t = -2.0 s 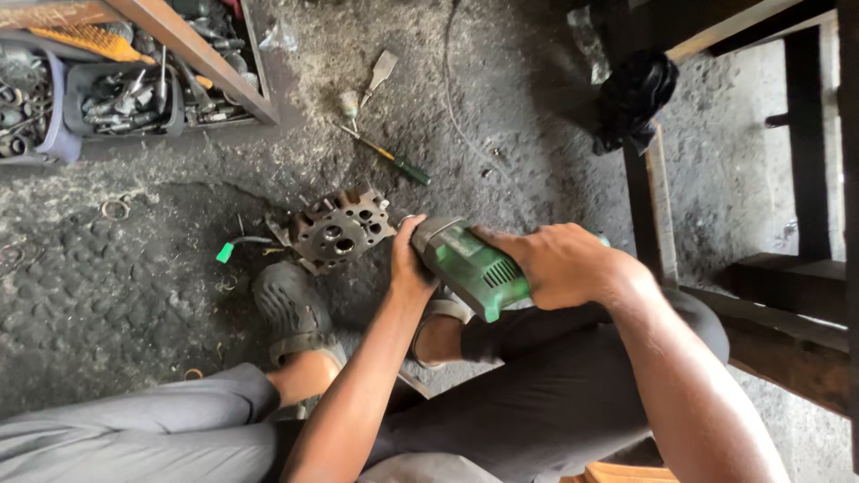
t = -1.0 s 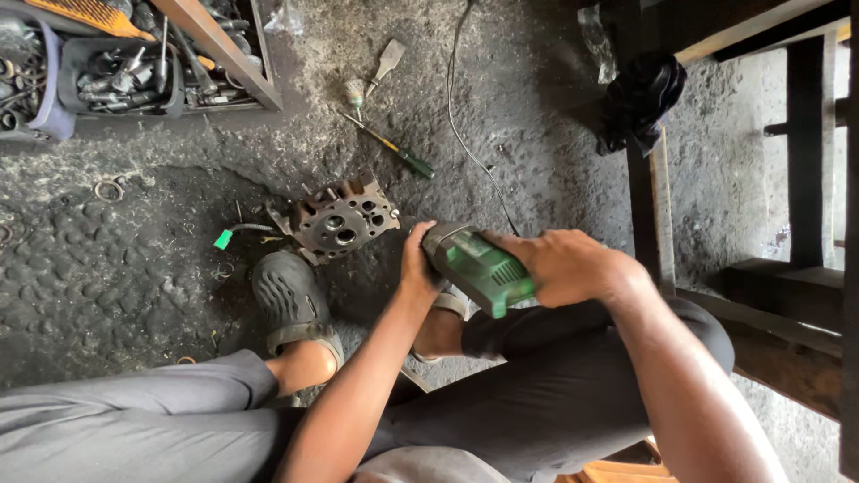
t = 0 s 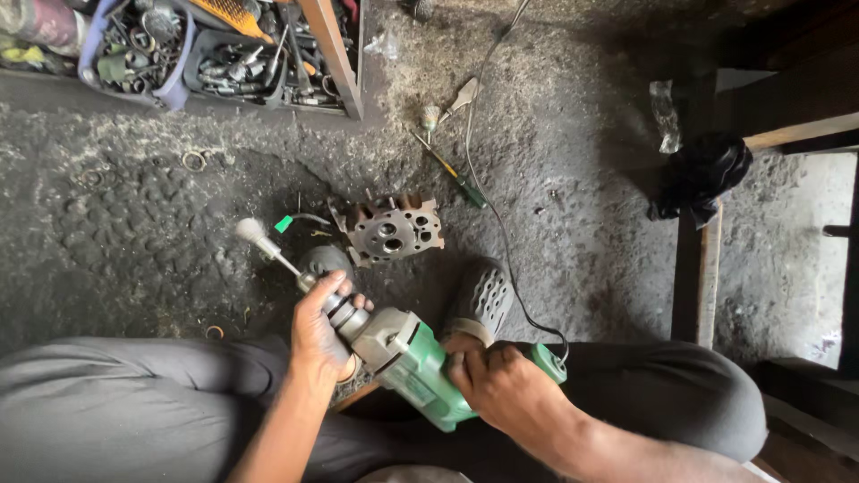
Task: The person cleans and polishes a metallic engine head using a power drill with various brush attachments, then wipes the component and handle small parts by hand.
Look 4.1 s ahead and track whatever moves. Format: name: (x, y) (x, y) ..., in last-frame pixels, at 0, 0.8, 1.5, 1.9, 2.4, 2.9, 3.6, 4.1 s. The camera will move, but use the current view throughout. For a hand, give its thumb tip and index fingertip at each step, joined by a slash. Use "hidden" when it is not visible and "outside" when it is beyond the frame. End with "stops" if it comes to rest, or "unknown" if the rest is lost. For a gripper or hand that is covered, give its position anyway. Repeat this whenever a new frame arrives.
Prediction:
green power drill: (411, 361) (404, 351) (423, 332) (475, 324) (496, 342) (492, 349) (453, 345) (441, 355)
narrow long-shank wire brush: (264, 243) (255, 231) (313, 223) (348, 164) (386, 105) (394, 107) stops
cup wire brush with green collar: (429, 118) (429, 118) (429, 118) (429, 118) (429, 118) (411, 175) (388, 245) (384, 249)
left hand: (341, 270)/(338, 276) (344, 266)/(337, 267) (339, 243)/(353, 242) (363, 189)/(360, 198) (420, 146)/(404, 119) (435, 136)/(423, 108) (408, 256)/(367, 248) (396, 260)/(381, 240)
right hand: (490, 386)/(469, 352) (474, 366)/(454, 323) (501, 387)/(478, 347) (513, 392)/(510, 358) (511, 396)/(512, 369) (493, 411)/(505, 390) (483, 422)/(480, 395) (491, 420)/(481, 391)

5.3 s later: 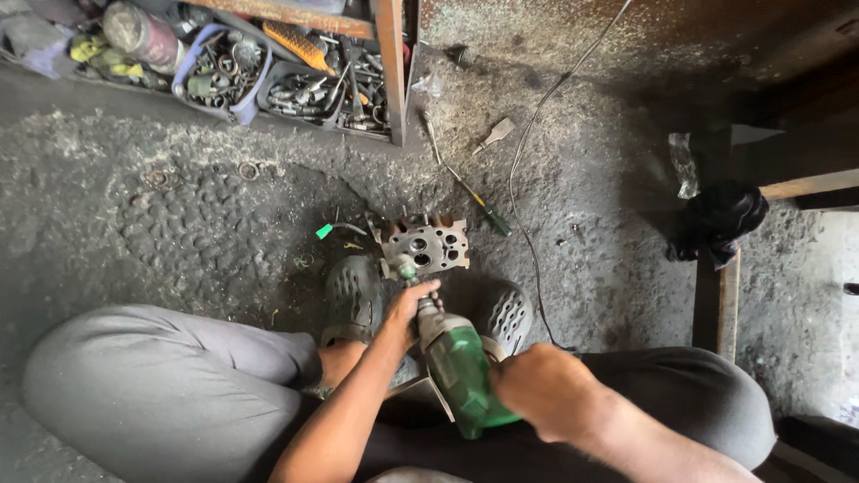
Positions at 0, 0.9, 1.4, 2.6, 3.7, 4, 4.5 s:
green power drill: (458, 365) (467, 331) (471, 358) (458, 353) (465, 335) (467, 319) (463, 256)
cup wire brush with green collar: (407, 270) (415, 253) (425, 269) (424, 270) (420, 256) (406, 256) (399, 215)
left hand: (436, 283)/(433, 292) (453, 261)/(456, 271) (457, 294)/(460, 300) (449, 292)/(453, 299) (450, 272)/(454, 273) (432, 268)/(446, 268) (435, 212)/(454, 214)
right hand: (547, 410)/(512, 379) (501, 362)/(457, 308) (511, 380)/(472, 331) (483, 382)/(456, 334) (483, 361)/(448, 318) (511, 343)/(458, 290) (500, 289)/(463, 229)

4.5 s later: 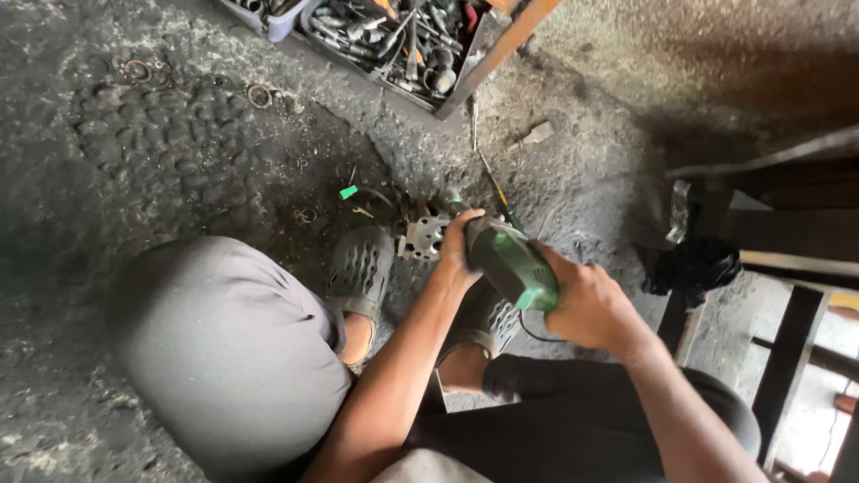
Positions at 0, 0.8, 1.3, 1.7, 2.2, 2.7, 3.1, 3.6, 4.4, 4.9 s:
green power drill: (510, 263) (519, 260) (497, 250) (536, 246) (560, 267) (556, 269) (549, 260) (570, 307) (564, 337) (565, 325)
cup wire brush with green collar: (452, 203) (423, 201) (428, 188) (446, 201) (448, 211) (464, 207) (478, 204) (508, 231) (504, 282) (517, 264)
left hand: (480, 208)/(497, 215) (473, 207)/(479, 211) (463, 197)/(477, 201) (489, 199)/(497, 202) (506, 218)/(519, 222) (512, 219)/(529, 223) (514, 209)/(526, 215) (540, 251)/(547, 258) (523, 287)/(534, 294) (529, 274)/(540, 282)
right hand: (559, 308)/(533, 239) (560, 297)/(531, 227) (545, 294)/(517, 223) (563, 306)/(550, 237) (592, 328)/(588, 262) (586, 325)/(576, 258) (580, 323)/(578, 249) (593, 365)/(596, 299) (605, 387)/(596, 325) (602, 383)/(598, 315)

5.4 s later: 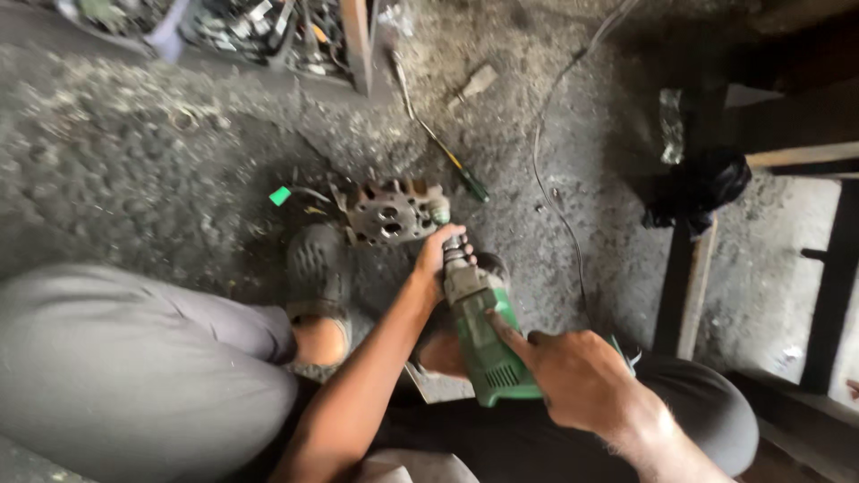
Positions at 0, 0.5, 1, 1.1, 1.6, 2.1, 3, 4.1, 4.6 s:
green power drill: (487, 335) (345, 293) (283, 299) (306, 307) (383, 295) (430, 326) (447, 315) hidden hidden
cup wire brush with green collar: (439, 209) (167, 139) (96, 147) (141, 103) (252, 104) (381, 186) hidden (428, 107) (428, 107)
left hand: (460, 227)/(462, 236) (242, 183)/(232, 184) (171, 209)/(153, 214) (200, 198)/(188, 208) (294, 153)/(303, 160) (405, 220)/(376, 208) (374, 128)/(363, 103) outside outside
right hand: (560, 387)/(497, 312) (427, 305)/(383, 255) (390, 309)/(334, 254) (396, 330)/(345, 251) (470, 344)/(432, 260) (475, 359)/(469, 324) (481, 345)/(481, 329) unknown

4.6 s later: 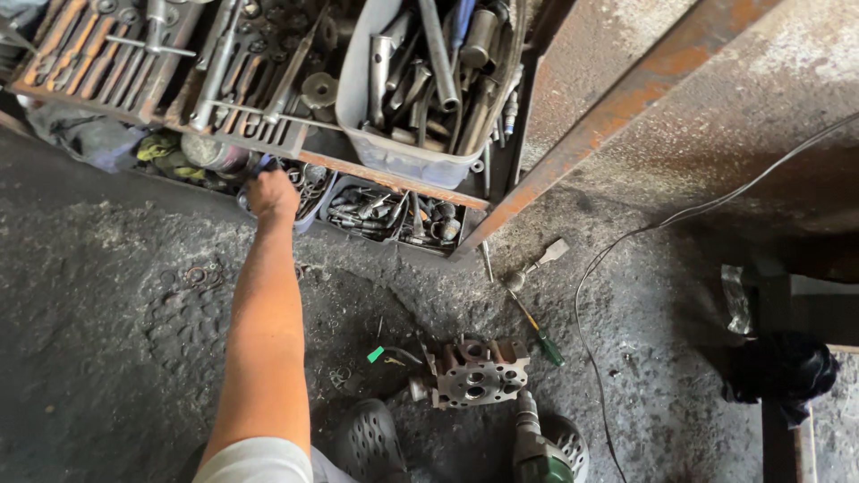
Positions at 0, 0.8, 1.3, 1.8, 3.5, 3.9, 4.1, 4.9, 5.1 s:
green power drill: hidden outside outside outside outside outside outside (644, 414) (639, 413)
small reddish sandpaper piece: hidden hidden (536, 435) (486, 471) outside stops
pair of engine valves: hidden hidden hidden hidden hidden (556, 202) (450, 371) (467, 355) (478, 365)
left hand: (282, 183)/(277, 180) (356, 185)/(338, 191) (518, 418)/(523, 410) (472, 462)/(461, 443) unknown

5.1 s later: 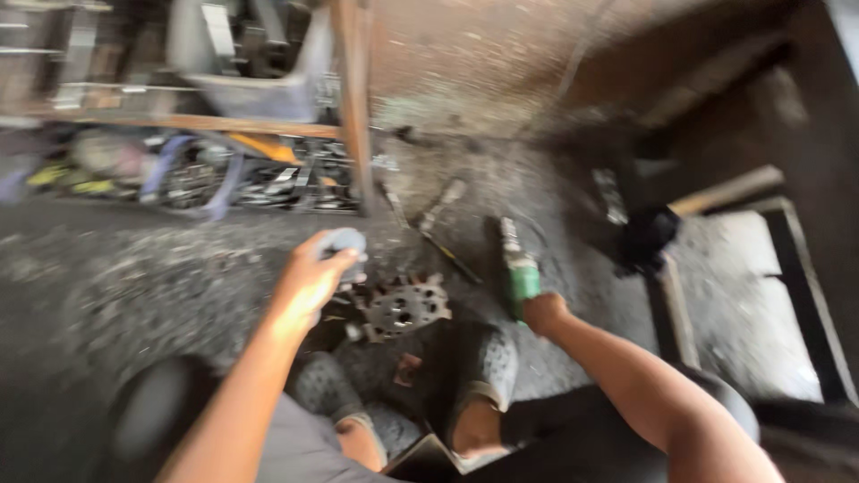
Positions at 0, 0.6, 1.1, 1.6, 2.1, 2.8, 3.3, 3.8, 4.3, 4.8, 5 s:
pair of engine valves: (345, 250) (340, 261) (359, 271) (378, 312) (371, 320) (355, 285) (365, 292) (370, 295) (374, 294) (350, 281) (349, 287)
dark cloth rag: (647, 237) (652, 227) (536, 177) (380, 255) (364, 304) (353, 304) (377, 313) (387, 326) (387, 324) (388, 293) (387, 296)
left hand: (355, 251)/(360, 239) (345, 261)/(348, 250) (358, 258)/(367, 249) (383, 310)/(394, 306) (376, 319)/(387, 314) (358, 281)/(364, 264) (366, 289)/(370, 269) (371, 289)/(376, 271) (374, 292)/(383, 275) (352, 277)/(356, 259) (350, 280)/(353, 261)
right hand: (537, 327)/(536, 321) (635, 261)/(646, 243) (538, 201)/(541, 193) (410, 321)/(395, 285) (404, 330)/(394, 303) (397, 323)/(376, 292) (417, 315)/(400, 286) (411, 332)/(405, 311) (401, 336)/(398, 322) (419, 303)/(411, 277) (407, 319)/(401, 292)

